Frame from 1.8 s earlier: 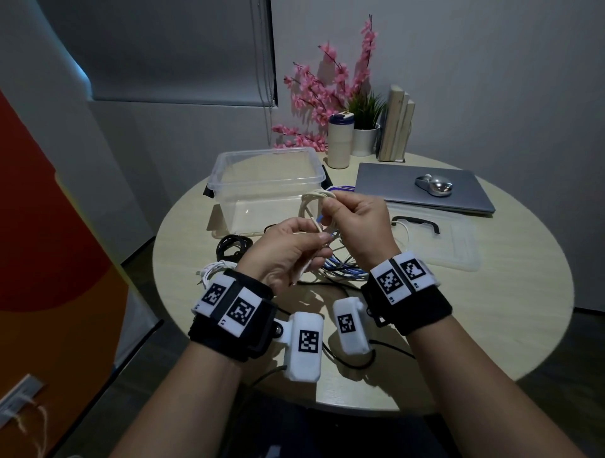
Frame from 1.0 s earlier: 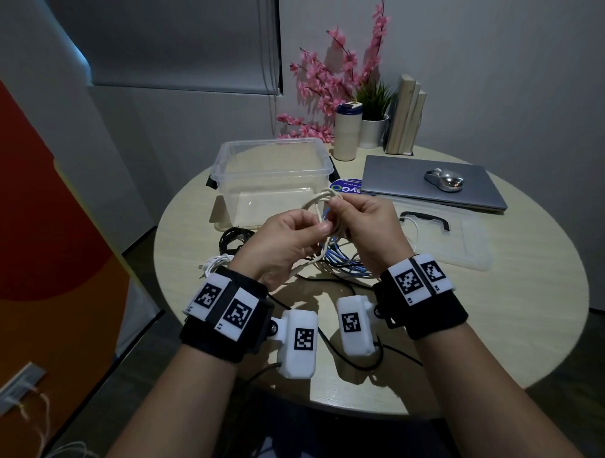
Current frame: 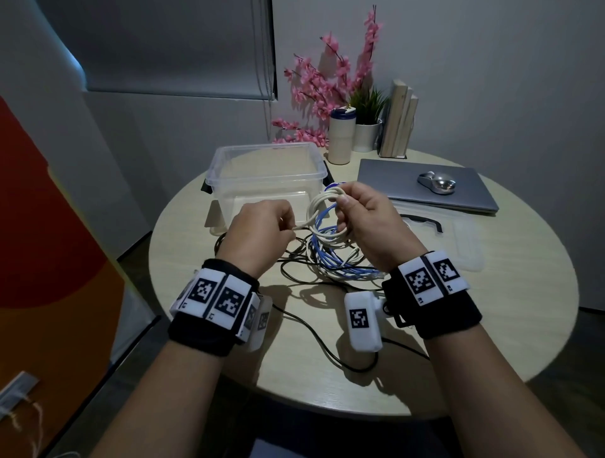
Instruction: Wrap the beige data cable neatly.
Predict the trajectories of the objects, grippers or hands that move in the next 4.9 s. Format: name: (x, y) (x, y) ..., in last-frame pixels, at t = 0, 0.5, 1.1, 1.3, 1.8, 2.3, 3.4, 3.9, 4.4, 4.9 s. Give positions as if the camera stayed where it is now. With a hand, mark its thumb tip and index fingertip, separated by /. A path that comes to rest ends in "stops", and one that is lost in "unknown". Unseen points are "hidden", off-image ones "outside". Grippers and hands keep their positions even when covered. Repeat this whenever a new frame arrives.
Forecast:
beige data cable: (327, 215) (311, 227) (305, 215) (309, 206) (303, 214) (311, 203) (313, 201) (305, 202) (301, 195) (303, 197)
left hand: (292, 230)/(293, 230) (261, 217)/(261, 216) (293, 227)/(299, 227) (289, 216)/(303, 222) (294, 218)/(304, 225) (316, 229)/(313, 239) (283, 216)/(286, 223) (284, 209)/(288, 208) (292, 208)/(285, 206) (296, 208)/(296, 206)
right hand: (338, 196)/(325, 196) (320, 210)/(310, 210) (318, 200)/(308, 194) (325, 194)/(316, 191) (317, 206)/(308, 201) (328, 194)/(319, 189) (325, 188)/(317, 185) (317, 192)/(311, 189) stops

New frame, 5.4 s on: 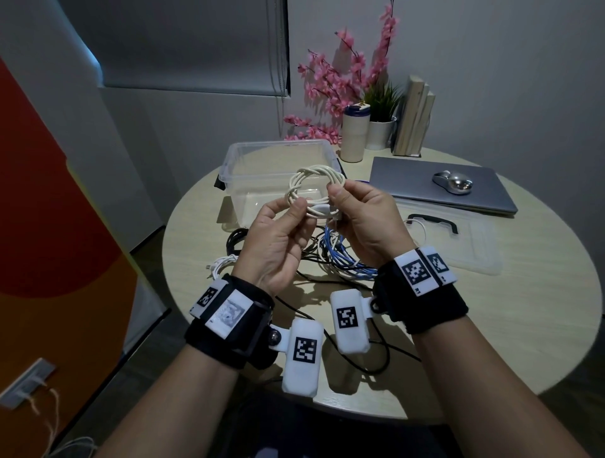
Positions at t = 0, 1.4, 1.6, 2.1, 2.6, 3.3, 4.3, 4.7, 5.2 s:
beige data cable: (315, 192) (309, 191) (314, 190) (311, 194) (307, 202) (323, 182) (305, 209) (280, 239) (251, 248)
black data cable: (304, 314) (304, 314) (304, 314) (304, 314) (304, 314) (304, 314) (304, 314) (304, 314) (303, 293)
left hand: (306, 202)/(296, 198) (305, 190)/(299, 191) (306, 191)/(300, 196) (309, 201)/(304, 194) (306, 214)/(306, 204) (333, 205)/(329, 192) (301, 213)/(304, 213) (268, 221)/(279, 225) (227, 240)/(239, 230)
right hand: (328, 189)/(322, 190) (321, 198)/(313, 180) (323, 196)/(319, 179) (326, 196)/(323, 195) (317, 200)/(324, 197) (335, 182)/(341, 184) (317, 208)/(311, 207) (292, 222)/(287, 227) (316, 222)/(316, 225)

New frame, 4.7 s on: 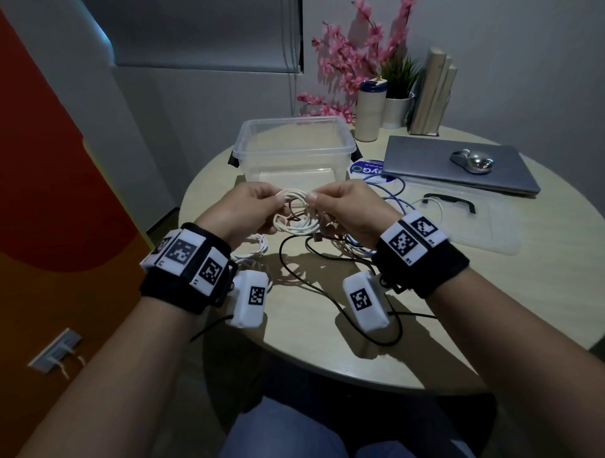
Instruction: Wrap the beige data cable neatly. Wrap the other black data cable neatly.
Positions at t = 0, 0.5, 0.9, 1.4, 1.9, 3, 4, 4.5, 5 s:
beige data cable: (296, 212) (265, 223) (291, 261) (335, 255) stops
black data cable: (317, 287) (321, 262) (324, 162) (314, 186) (341, 134) (304, 168) (320, 198) (389, 192) (357, 154)
left hand: (283, 196)/(293, 201) (242, 216)/(254, 206) (280, 237)/(288, 243) (328, 137)/(330, 136) (247, 59)/(268, 69) (281, 108)/(301, 122) (348, 149)/(347, 159) (367, 218)/(379, 209) (343, 143)/(343, 156)
right hand: (307, 197)/(302, 202) (331, 198)/(330, 202) (384, 111)/(377, 127) (351, 154)/(355, 164) (375, 182)/(377, 194) (370, 148)/(369, 166) (362, 160)/(346, 179) (415, 103)/(396, 111) (361, 162)/(359, 196)

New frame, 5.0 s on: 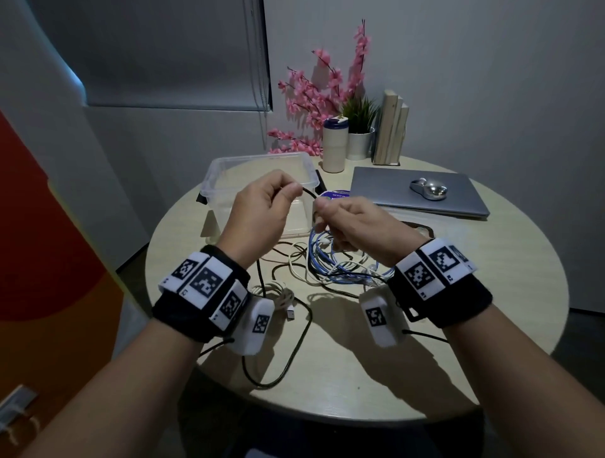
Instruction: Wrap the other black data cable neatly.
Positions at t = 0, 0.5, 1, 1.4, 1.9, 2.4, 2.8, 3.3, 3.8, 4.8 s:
black data cable: (304, 198) (351, 215) (313, 192) (347, 186) (351, 189) (359, 166) (363, 217) (327, 194) (367, 191) (370, 180)
left hand: (298, 183)/(300, 195) (337, 268)/(339, 274) (298, 178)/(302, 195) (318, 235)/(326, 238) (325, 241)/(327, 248) (293, 213)/(298, 224) (312, 248)/(315, 259) (290, 181)/(299, 188) (340, 283)/(344, 290) (327, 247)/(331, 259)
right hand: (316, 200)/(317, 231) (365, 150)/(348, 157) (322, 198)/(323, 226) (364, 146)/(353, 168) (342, 195)/(347, 209) (384, 142)/(377, 161) (367, 170)/(356, 185) (336, 187)/(346, 222) (376, 151)/(358, 160) (383, 140)/(371, 161)

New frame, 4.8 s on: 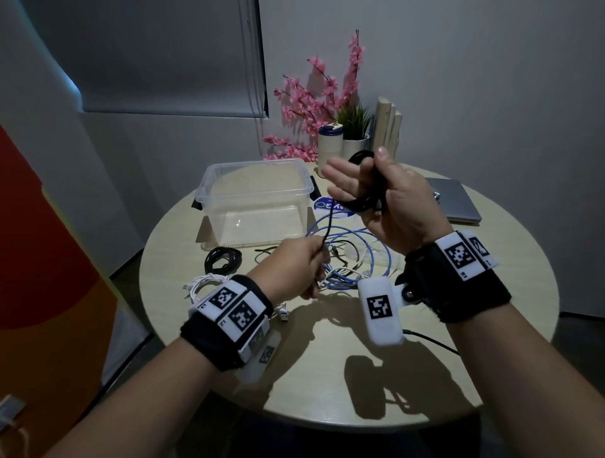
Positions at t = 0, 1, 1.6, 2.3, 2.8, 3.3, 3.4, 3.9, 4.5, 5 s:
black data cable: (363, 186) (335, 206) (346, 192) (350, 193) (341, 196) (334, 208) (333, 210) (326, 213) (311, 226) (313, 219)
left hand: (322, 252)/(325, 264) (308, 206)/(316, 220) (308, 241)/(305, 248) (281, 241)/(277, 243) (276, 239)/(270, 246) (257, 228)/(257, 226) (257, 217)/(253, 213) (285, 215)/(286, 207) (295, 218)/(303, 205) (320, 233)/(316, 232)
right hand: (375, 148)/(363, 168) (346, 169)/(358, 202) (362, 149)/(367, 179) (368, 153)/(365, 180) (353, 166)/(346, 184) (343, 177)/(333, 195) (340, 181)/(333, 200) (331, 185)/(325, 205) (317, 201)/(314, 223) (324, 196)/(321, 218)

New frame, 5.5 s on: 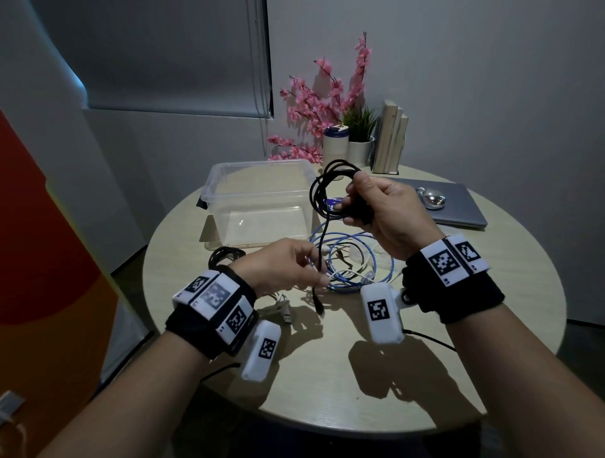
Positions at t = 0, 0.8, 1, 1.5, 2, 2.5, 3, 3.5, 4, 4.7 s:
black data cable: (336, 192) (331, 203) (331, 203) (329, 200) (328, 200) (327, 206) (321, 224) (314, 234) (313, 255) (317, 227)
left hand: (329, 282)/(325, 274) (264, 196)/(264, 197) (269, 198)/(269, 200) (281, 207)/(282, 205) (308, 227)/(315, 233) (308, 246)/(313, 234) (332, 221)/(331, 202) (286, 185)/(284, 182) (291, 186)/(291, 181) (302, 195)/(312, 211)
right hand: (355, 174)/(348, 190) (349, 188)/(341, 195) (350, 187)/(342, 194) (347, 186)/(341, 194) (347, 183)/(341, 193) (346, 190)/(336, 196) (327, 206)/(319, 216) (323, 219)/(311, 222) (310, 235)/(307, 249) (326, 205)/(311, 210)

